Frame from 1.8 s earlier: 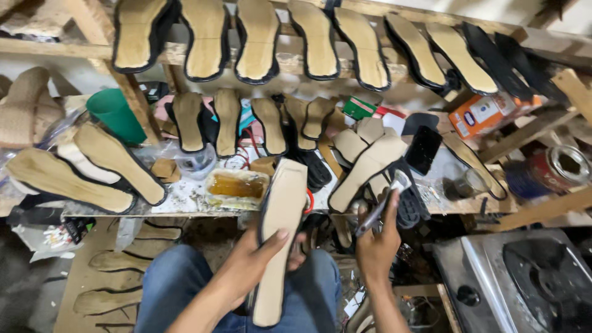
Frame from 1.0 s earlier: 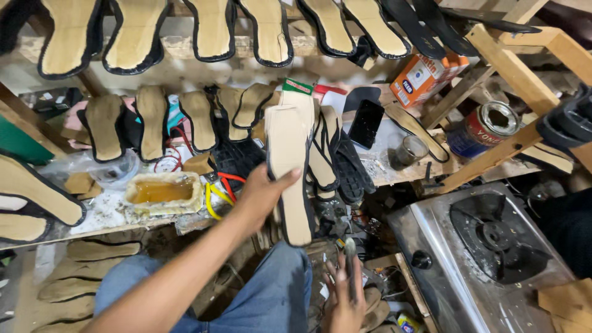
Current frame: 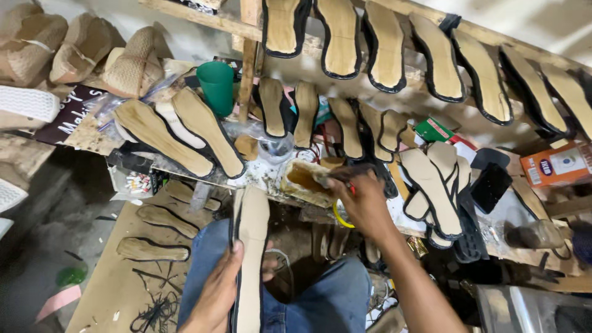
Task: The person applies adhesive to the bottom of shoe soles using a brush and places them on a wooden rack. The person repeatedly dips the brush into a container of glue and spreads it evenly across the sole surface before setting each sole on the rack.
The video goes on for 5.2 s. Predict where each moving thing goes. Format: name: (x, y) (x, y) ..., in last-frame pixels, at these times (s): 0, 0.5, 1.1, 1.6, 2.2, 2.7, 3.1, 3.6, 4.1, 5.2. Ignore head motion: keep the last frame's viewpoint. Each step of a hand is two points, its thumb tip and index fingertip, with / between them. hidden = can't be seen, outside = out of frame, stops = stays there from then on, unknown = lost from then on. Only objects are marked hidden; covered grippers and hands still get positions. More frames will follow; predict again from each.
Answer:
glue brush with dark handle: (344, 174) (368, 171) (361, 229) (336, 229) (334, 244) (334, 222) (306, 271) (332, 251) (318, 286) (294, 314)
beige shoe sole with black edge: (252, 264) (253, 253) (271, 263) (273, 268) (267, 267) (273, 274) (273, 250) (262, 227) (262, 231) (244, 234)
beige shoe sole with black edge: (261, 237) (236, 234) (257, 235) (265, 242) (249, 238) (261, 243) (257, 221) (237, 207) (236, 209) (213, 215)
left hand: (241, 247)/(257, 240) (241, 255)/(254, 228) (259, 274)/(266, 232) (269, 284)/(274, 234) (249, 262)/(265, 239) (263, 259)/(276, 235) (258, 240)/(277, 229) (248, 229)/(252, 202) (247, 238)/(252, 212) (223, 224)/(240, 209)
right hand: (329, 185)/(331, 179) (351, 184)/(356, 186) (337, 226)/(334, 217) (314, 236)/(312, 221) (316, 245)/(314, 229) (316, 233)/(314, 220) (291, 288)/(284, 271) (313, 261)/(305, 237) (303, 307)/(299, 289) outside/(283, 320)

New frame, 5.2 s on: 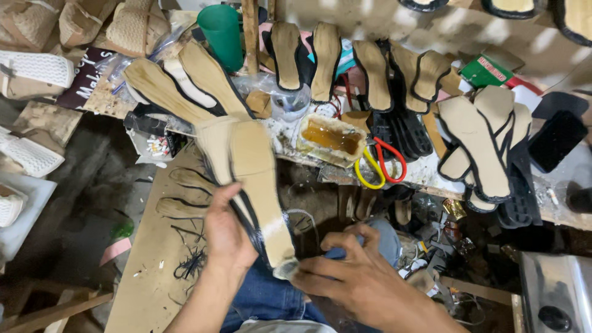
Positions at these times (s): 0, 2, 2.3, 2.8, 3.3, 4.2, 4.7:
glue brush with dark handle: (310, 276) (516, 222) (376, 227) (370, 126) (388, 145) (392, 177) (320, 258)
beige shoe sole with black edge: (261, 194) outside stops
beige shoe sole with black edge: (225, 176) (305, 206) (314, 211) (255, 219) (268, 217) (301, 228) (286, 225)
beige shoe sole with black edge: hidden (290, 184) (298, 183) (234, 197) hidden hidden (275, 198)
left hand: (235, 185)/(253, 169) (297, 201)/(302, 191) (304, 206)/(315, 200) (249, 213)/(261, 200) (262, 227)/(273, 194) (295, 249)/(301, 201) (268, 214)/(289, 190)
right hand: (335, 295)/(298, 281) (498, 209)/(564, 164) (347, 238)/(383, 184) (353, 139)/(351, 131) (382, 146)/(386, 153) (363, 178)/(359, 166) (312, 259)/(303, 243)

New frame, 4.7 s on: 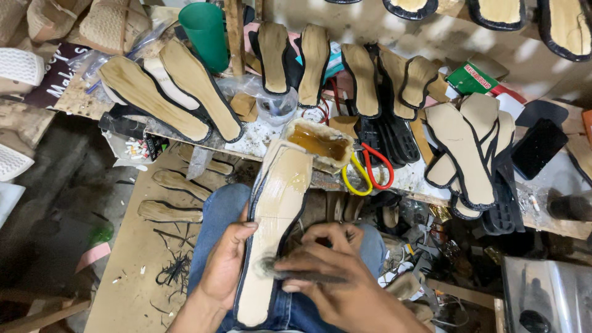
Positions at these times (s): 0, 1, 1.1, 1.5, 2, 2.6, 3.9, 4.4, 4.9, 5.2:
glue brush with dark handle: (305, 274) (328, 232) (320, 250) (354, 265) (335, 296) (327, 224) (348, 234) outside outside outside
beige shoe sole with black edge: (271, 236) (283, 229) (283, 225) (260, 200) (259, 192) (277, 220) (296, 148) outside outside outside
beige shoe sole with black edge: (259, 208) (269, 200) (267, 197) (231, 174) (229, 166) (262, 190) (261, 161) (181, 171) (179, 191) (178, 203)
left hand: (251, 226)/(274, 199) (261, 202)/(288, 184) (262, 202)/(286, 185) (241, 186)/(258, 167) (237, 187)/(247, 152) (253, 199)/(280, 175) (270, 173)/(274, 144) (156, 157)/(175, 134) unknown
right hand: (297, 274)/(287, 258) (301, 240)/(297, 221) (298, 262)/(289, 243) (320, 272)/(307, 254) (306, 300)/(296, 279) (312, 225)/(295, 207) (321, 247)/(369, 186) outside outside outside

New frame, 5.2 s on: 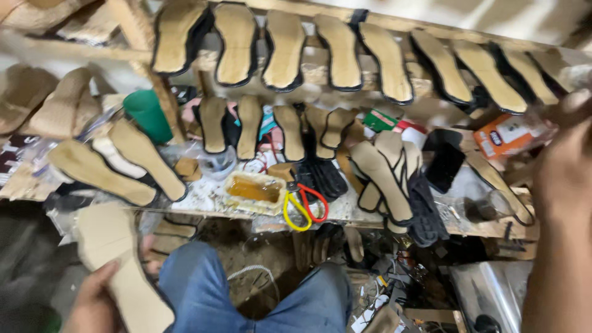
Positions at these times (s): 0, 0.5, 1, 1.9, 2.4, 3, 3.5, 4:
glue brush with dark handle: (464, 133) (268, 181) (305, 193) (284, 212) (265, 267) (288, 206) (245, 272) (270, 289)
beige shoe sole with black edge: (125, 273) (198, 283) (208, 277) (221, 293) (211, 276) (217, 281) (215, 271) (167, 242)
left hand: (113, 264)/(130, 236) (193, 286)/(199, 246) (200, 287)/(207, 240) (217, 299)/(230, 242) (190, 261)/(219, 236) (197, 267)/(225, 234) (192, 247)/(222, 238) (145, 234)/(163, 210)
right hand: (543, 117)/(559, 100) (259, 191)/(273, 187) (295, 202)/(297, 206) (261, 222)/(258, 212) (246, 285)/(241, 271) (268, 223)/(264, 211) (227, 289)/(218, 275) (256, 312)/(242, 294)

